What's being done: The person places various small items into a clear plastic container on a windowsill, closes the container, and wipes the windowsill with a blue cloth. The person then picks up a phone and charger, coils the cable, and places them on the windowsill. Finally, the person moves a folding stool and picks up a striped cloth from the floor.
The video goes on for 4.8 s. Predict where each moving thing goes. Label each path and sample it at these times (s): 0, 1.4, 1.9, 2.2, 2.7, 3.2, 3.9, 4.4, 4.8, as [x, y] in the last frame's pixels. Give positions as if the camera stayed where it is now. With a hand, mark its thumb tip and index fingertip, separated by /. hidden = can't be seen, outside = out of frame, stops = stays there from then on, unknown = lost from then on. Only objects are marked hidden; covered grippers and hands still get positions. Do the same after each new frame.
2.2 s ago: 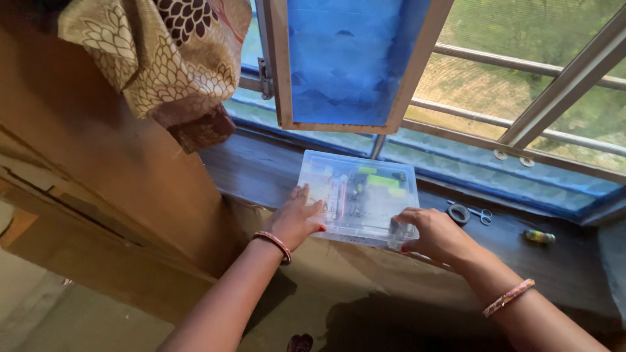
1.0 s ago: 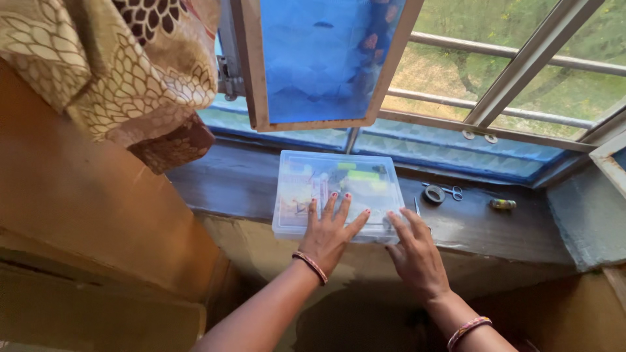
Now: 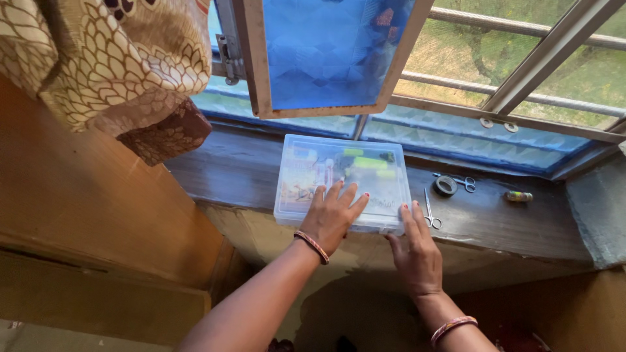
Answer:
left hand: [345, 218]/[364, 195] [381, 231]/[392, 194] [373, 228]/[387, 196] [370, 234]/[387, 198] [327, 231]/[322, 180] [324, 222]/[294, 171] [320, 225]/[292, 173] [305, 228]/[301, 183] [306, 217]/[298, 185]
right hand: [386, 237]/[404, 205] [387, 230]/[393, 202] [389, 229]/[391, 204] [387, 232]/[390, 204] [396, 226]/[410, 198] [398, 227]/[411, 207] [382, 222]/[404, 208] [388, 228]/[407, 207] [392, 230]/[404, 208]

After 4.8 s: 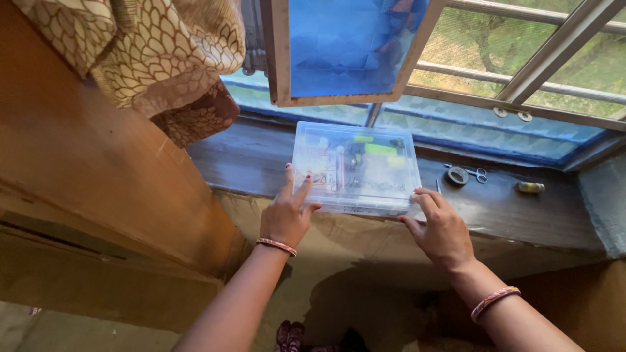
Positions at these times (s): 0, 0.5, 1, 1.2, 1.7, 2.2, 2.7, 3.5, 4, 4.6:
clear plastic container: [356, 168] [350, 171] [350, 171] [350, 171] [350, 171] [350, 171] [350, 171] [336, 163] [332, 165] [264, 142]
blue cloth: hidden hidden outside outside outside outside [612, 275] [398, 172] [395, 201] [317, 167]
left hand: [319, 206]/[311, 175] [353, 216]/[349, 169] [526, 258]/[535, 235] [605, 293]/[616, 270] outside [625, 285]/outside [391, 200]/[392, 182] [307, 189]/[300, 166] [288, 177]/[288, 157] [243, 188]/[239, 162]
right hand: [402, 218]/[414, 197] [417, 221]/[421, 194] outside outside outside outside [573, 253]/[561, 212] [376, 164]/[388, 147] [389, 184]/[396, 166] [309, 150]/[321, 124]

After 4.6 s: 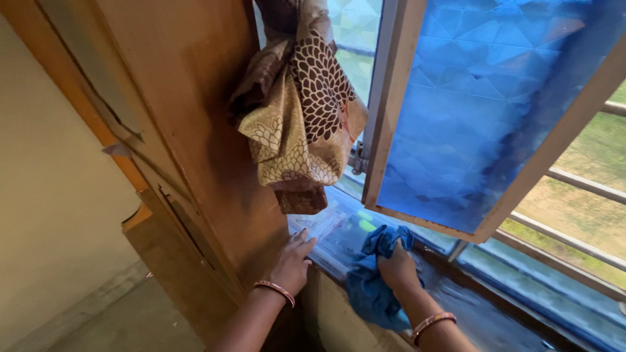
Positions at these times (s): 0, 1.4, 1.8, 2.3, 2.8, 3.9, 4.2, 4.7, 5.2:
clear plastic container: [342, 231] [345, 229] [346, 227] [326, 220] [324, 217] [313, 212] stops
blue cloth: [379, 275] [380, 288] [384, 289] [347, 261] [361, 257] outside outside outside outside
left hand: [307, 261]/[315, 238] [329, 253]/[296, 231] [328, 251]/[295, 237] [324, 248]/[300, 244] [330, 267]/[328, 238] [466, 351]/outside outside outside outside
right hand: [379, 255]/[400, 236] [374, 265]/[382, 251] [373, 266]/[389, 252] [342, 247]/[340, 236] [369, 258]/[361, 228] outside outside outside outside

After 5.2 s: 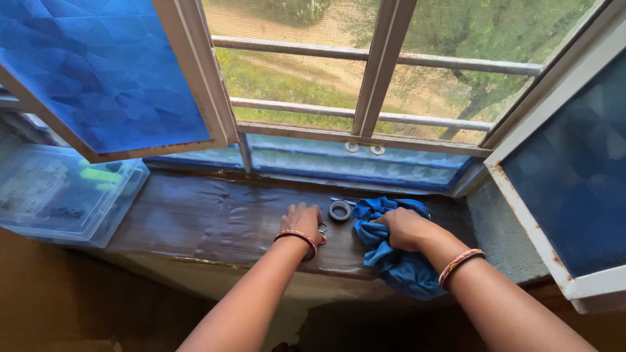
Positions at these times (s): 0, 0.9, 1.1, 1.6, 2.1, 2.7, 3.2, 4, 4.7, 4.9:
blue cloth: [396, 244] [395, 246] [395, 249] [397, 242] [283, 219] [271, 218] [273, 216] [307, 229] [410, 229] [412, 222]
small silver scissors: [322, 231] [316, 208] hidden hidden hidden hidden hidden [54, 201] stops
small silver scissors: [344, 201] [344, 201] [344, 201] [344, 201] [344, 201] [344, 201] [344, 201] [344, 201] [382, 216] [347, 214]
black tape roll: [339, 210] [339, 209] [342, 213] [342, 202] [205, 188] [79, 184] [79, 176] stops
left hand: [325, 240]/[318, 221] [334, 216]/[322, 206] [335, 222]/[340, 206] [345, 196]/[338, 190] [216, 193]/[207, 187] [85, 197]/[81, 190] [99, 194]/[80, 175] [262, 200]/[275, 194] [376, 207]/[390, 201] [378, 210]/[383, 209]
right hand: [391, 239]/[368, 223] [390, 239]/[366, 222] [392, 241]/[367, 224] [391, 221]/[378, 197] [294, 207]/[264, 183] [279, 218]/[255, 203] [285, 218]/[260, 199] [311, 239]/[291, 217] [410, 225]/[417, 196] [421, 214]/[420, 188]

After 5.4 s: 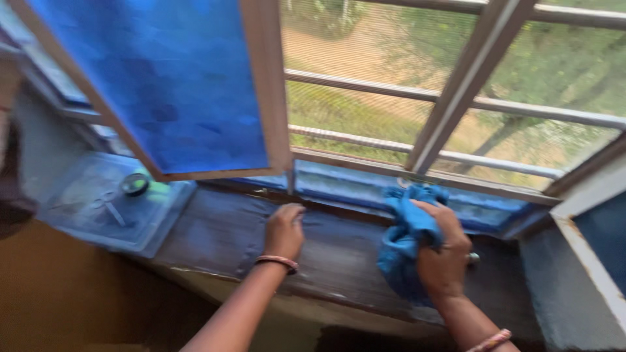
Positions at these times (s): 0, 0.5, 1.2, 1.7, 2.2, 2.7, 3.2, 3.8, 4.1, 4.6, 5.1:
blue cloth: [411, 240] [288, 237] [320, 254] [328, 249] [328, 249] [328, 249] [351, 255] [347, 257] [343, 252] [288, 239] [335, 247]
small silver scissors: [306, 237] [207, 223] [234, 212] [206, 225] [170, 194] [157, 202] [142, 210] stops
small yellow bottle: [472, 258] [472, 258] [472, 258] [472, 258] [472, 258] [472, 258] [429, 248] [368, 233] [280, 223] [265, 229] [215, 206]
left hand: [298, 215]/[303, 210] [229, 240]/[220, 217] [226, 212]/[229, 205] [205, 228]/[211, 216] [165, 208]/[161, 208] [182, 204]/[166, 196] [329, 231]/[325, 222] [365, 241]/[371, 218] [284, 232]/[277, 219] [267, 230]/[265, 219] [227, 209]/[218, 202]
right hand: [417, 218]/[417, 202] [284, 253]/[272, 224] [298, 262]/[295, 221] [229, 213]/[225, 215] [222, 199]/[221, 198] [289, 211]/[289, 204] [458, 262]/[452, 237] [368, 228]/[367, 227] [323, 261]/[324, 224] [309, 243]/[285, 207] [330, 255]/[320, 226]

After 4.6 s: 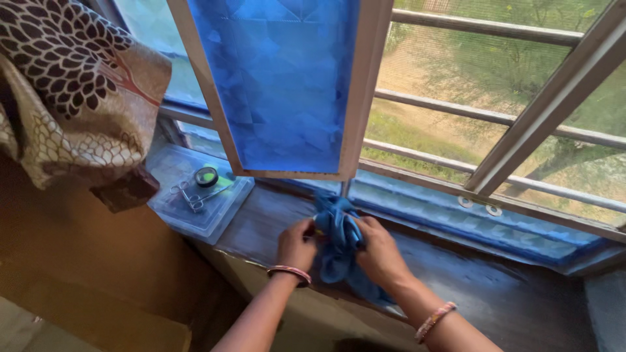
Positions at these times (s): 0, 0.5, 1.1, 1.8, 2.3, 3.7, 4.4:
blue cloth: [342, 244] [379, 259] [365, 260] [544, 307] [565, 329] outside outside
small yellow bottle: [316, 233] [266, 204] [268, 201] [268, 201] [268, 201] [268, 201] hidden
left hand: [316, 233]/[315, 223] [275, 209]/[268, 202] [325, 267]/[326, 243] [383, 316]/[382, 253] [385, 319]/[383, 259] [435, 330]/[459, 310] outside
right hand: [362, 251]/[342, 214] [374, 267]/[365, 237] [358, 274]/[349, 243] [509, 296]/[529, 276] [540, 321]/[563, 308] outside outside

